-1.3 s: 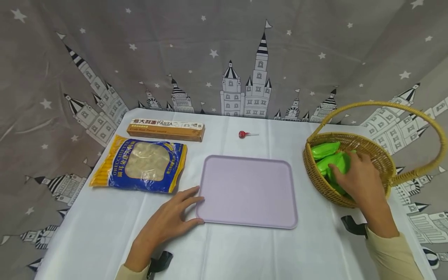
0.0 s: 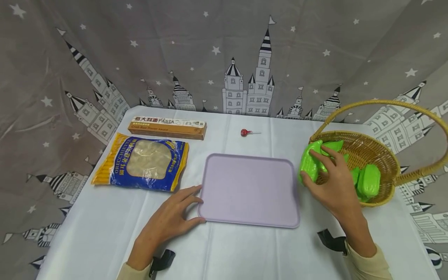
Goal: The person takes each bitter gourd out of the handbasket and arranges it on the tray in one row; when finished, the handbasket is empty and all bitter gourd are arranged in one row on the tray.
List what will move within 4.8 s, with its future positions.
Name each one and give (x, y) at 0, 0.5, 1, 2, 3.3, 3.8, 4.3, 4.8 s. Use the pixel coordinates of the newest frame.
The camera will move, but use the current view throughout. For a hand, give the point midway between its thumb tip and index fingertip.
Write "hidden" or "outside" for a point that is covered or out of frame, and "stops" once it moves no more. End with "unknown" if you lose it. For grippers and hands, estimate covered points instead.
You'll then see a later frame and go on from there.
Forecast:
green bitter gourd: (310, 163) (262, 174) (237, 176) (211, 171) stops
right hand: (297, 164) (251, 175) (226, 177) (200, 169) (281, 158) (333, 163) (364, 167) (365, 174)

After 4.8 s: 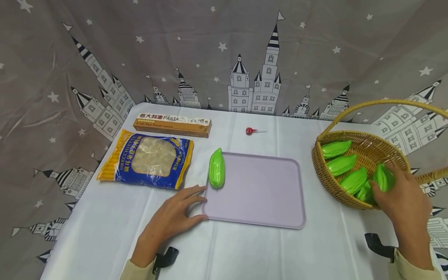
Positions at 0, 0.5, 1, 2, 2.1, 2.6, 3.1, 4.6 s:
green bitter gourd: (383, 180) (369, 169) (324, 162) (246, 171) (243, 171) (231, 169) stops
right hand: (373, 176) (359, 164) (313, 160) (236, 168) (233, 168) (222, 166) (221, 166) (314, 154)

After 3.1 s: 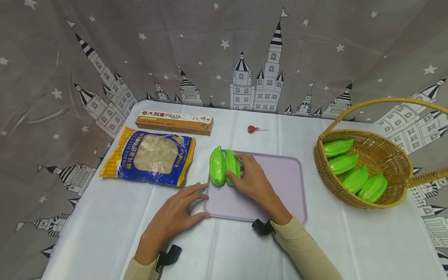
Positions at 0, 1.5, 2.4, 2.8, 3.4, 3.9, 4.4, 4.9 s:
green bitter gourd: (343, 163) (343, 163) (343, 160) (341, 160) (345, 157) (346, 152) (326, 153) (295, 155)
right hand: (222, 164) (316, 152) (333, 153) (330, 156) (334, 153) (335, 150) (313, 154) (283, 157)

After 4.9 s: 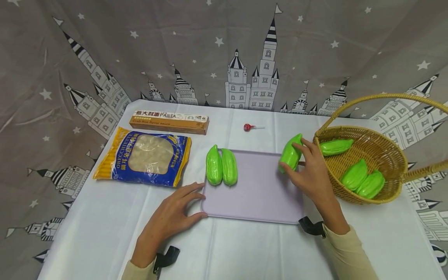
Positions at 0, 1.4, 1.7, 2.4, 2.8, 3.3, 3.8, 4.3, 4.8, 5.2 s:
green bitter gourd: (291, 153) (245, 165) stops
right hand: (279, 155) (233, 167) (232, 166) (244, 160) (267, 153) (301, 144) (323, 140) (323, 143) (322, 148) (324, 148)

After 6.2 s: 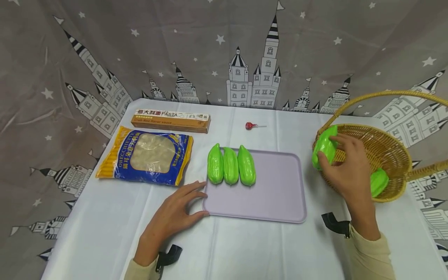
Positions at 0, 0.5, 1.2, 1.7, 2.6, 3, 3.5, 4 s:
green bitter gourd: (324, 147) (301, 152) (275, 161) (265, 165) stops
right hand: (316, 146) (292, 152) (265, 162) (255, 164) (252, 164) (263, 160) (290, 156) (324, 154)

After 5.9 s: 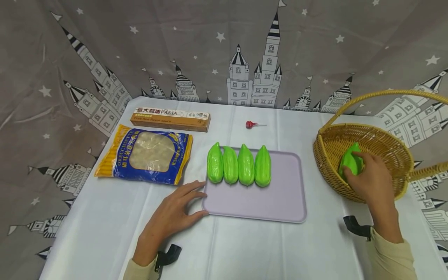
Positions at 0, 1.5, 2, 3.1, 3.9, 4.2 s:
green bitter gourd: (350, 161) (314, 156) (290, 165) (279, 168) stops
right hand: (340, 161) (304, 159) (280, 166) (271, 167) (308, 160) (322, 160)

